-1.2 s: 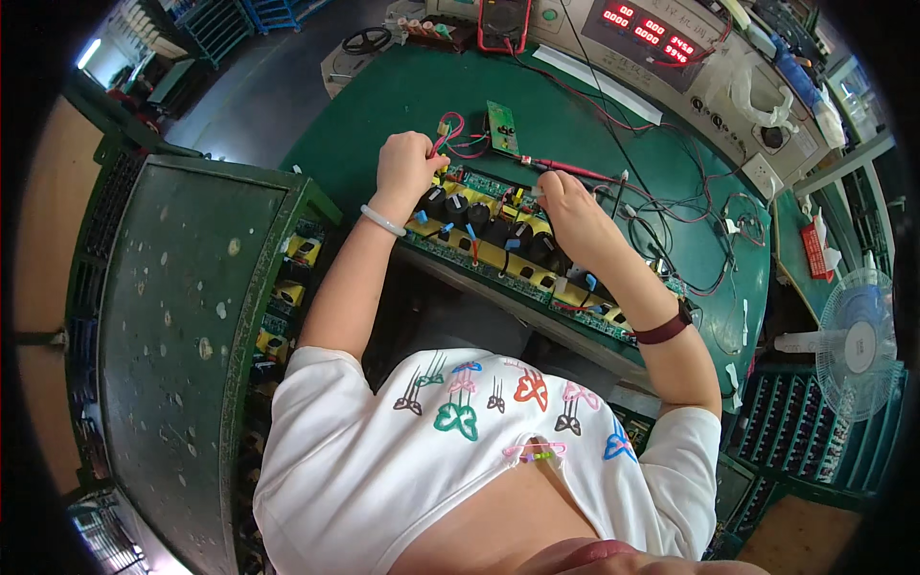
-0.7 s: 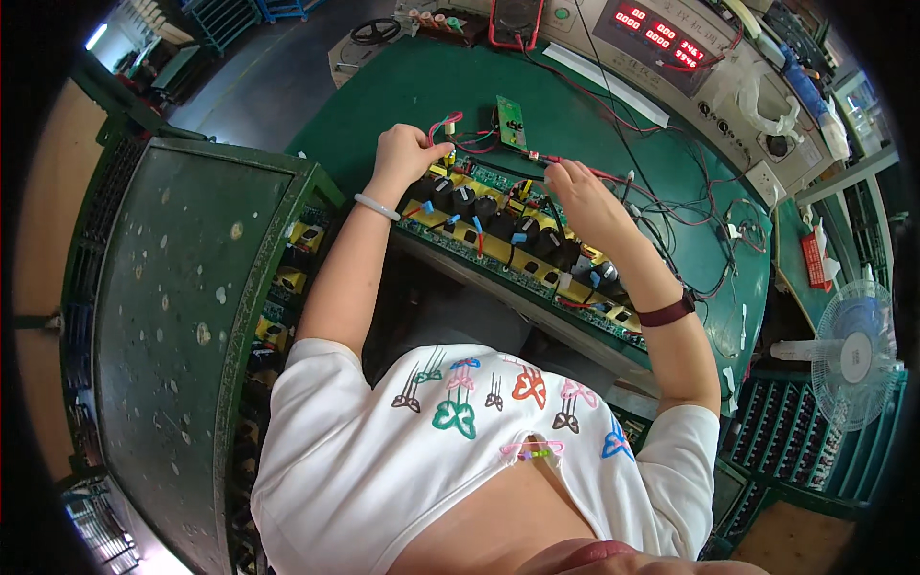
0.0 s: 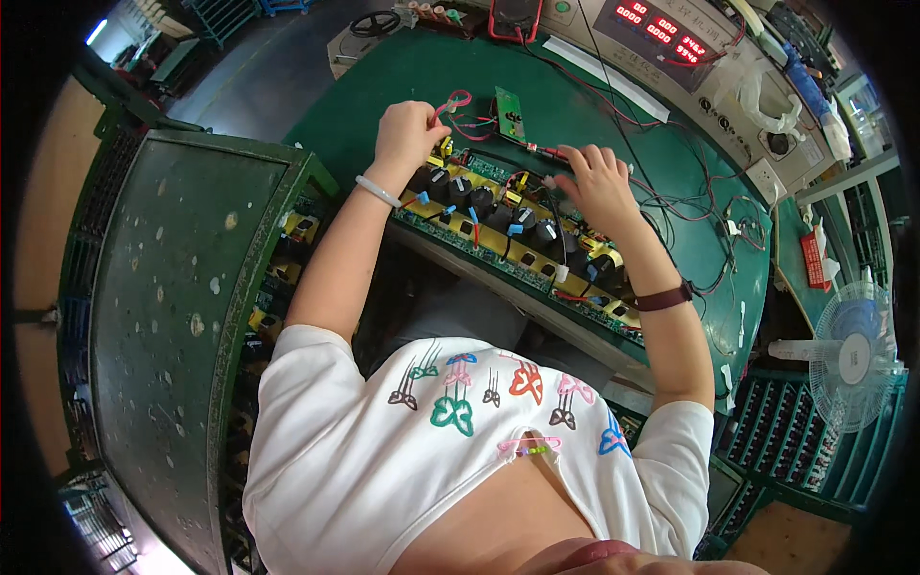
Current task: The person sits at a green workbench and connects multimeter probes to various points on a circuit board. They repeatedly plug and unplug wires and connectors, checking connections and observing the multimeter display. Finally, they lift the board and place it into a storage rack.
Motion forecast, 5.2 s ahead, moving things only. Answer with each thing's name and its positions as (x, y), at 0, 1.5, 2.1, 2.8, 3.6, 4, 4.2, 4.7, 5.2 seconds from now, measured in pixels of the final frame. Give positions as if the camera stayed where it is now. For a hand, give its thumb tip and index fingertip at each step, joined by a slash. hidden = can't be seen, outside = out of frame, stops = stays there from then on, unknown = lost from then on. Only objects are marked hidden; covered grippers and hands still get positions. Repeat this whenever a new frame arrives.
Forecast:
large green circuit board with yellow transformers: (464, 204) (480, 214) (489, 125) (366, 14) (115, 180) (154, 206) (156, 215) (162, 215) (161, 203)
large green circuit board with yellow transformers: (589, 267) (613, 284) (667, 263) (816, 272) (723, 204) (686, 176) (641, 157) (637, 168) (663, 198)
red wire lead with white connector: (451, 105) (448, 135) stops
left hand: (446, 129)/(430, 126) (550, 258)/(555, 227) (508, 14)/(531, 37) unknown
right hand: (560, 181)/(565, 151) (635, 323)/(653, 286) (706, 280)/(697, 271) (793, 321)/(792, 299) (740, 270)/(733, 243) (712, 243)/(702, 214) (681, 226)/(669, 197) (663, 222)/(648, 194) (674, 244)/(660, 217)

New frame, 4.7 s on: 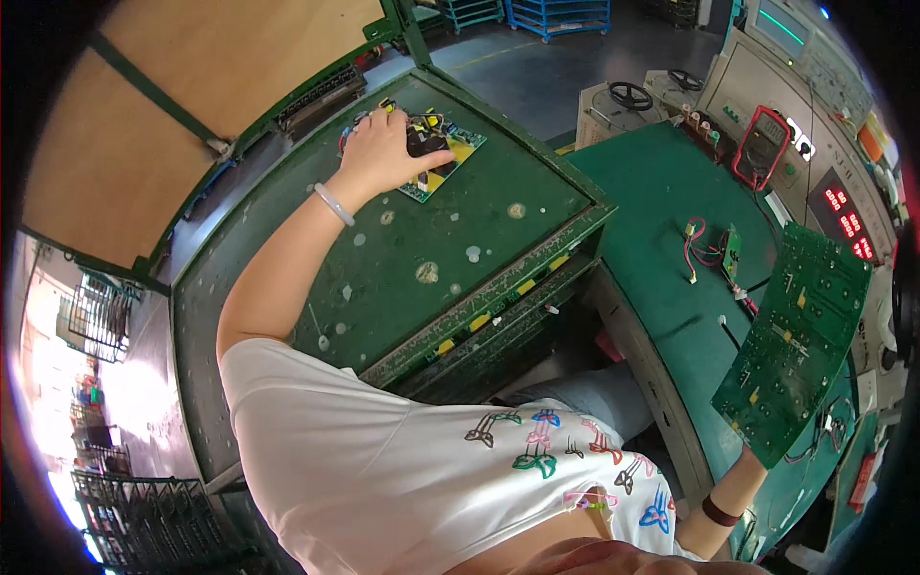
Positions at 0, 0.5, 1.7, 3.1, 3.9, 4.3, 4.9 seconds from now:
large green circuit board with yellow transformers: (413, 149) (414, 140) (414, 108) (449, 117) (449, 117) (449, 117) hidden
large green circuit board with yellow transformers: (795, 339) (799, 371) (767, 367) (731, 396) (720, 397) (747, 363) (379, 77)
left hand: (447, 160)/(403, 121) (441, 153)/(408, 117) (454, 105)/(436, 75) (694, 426)/(725, 405) (659, 437)/(716, 400) (670, 418)/(728, 390) (403, 187)/(386, 107)
right hand: (791, 391)/(791, 364) (789, 412)/(789, 386) (769, 425)/(770, 401) (698, 404)/(715, 408) (750, 476)/(750, 472) (750, 478)/(750, 473) (758, 471)/(757, 465)

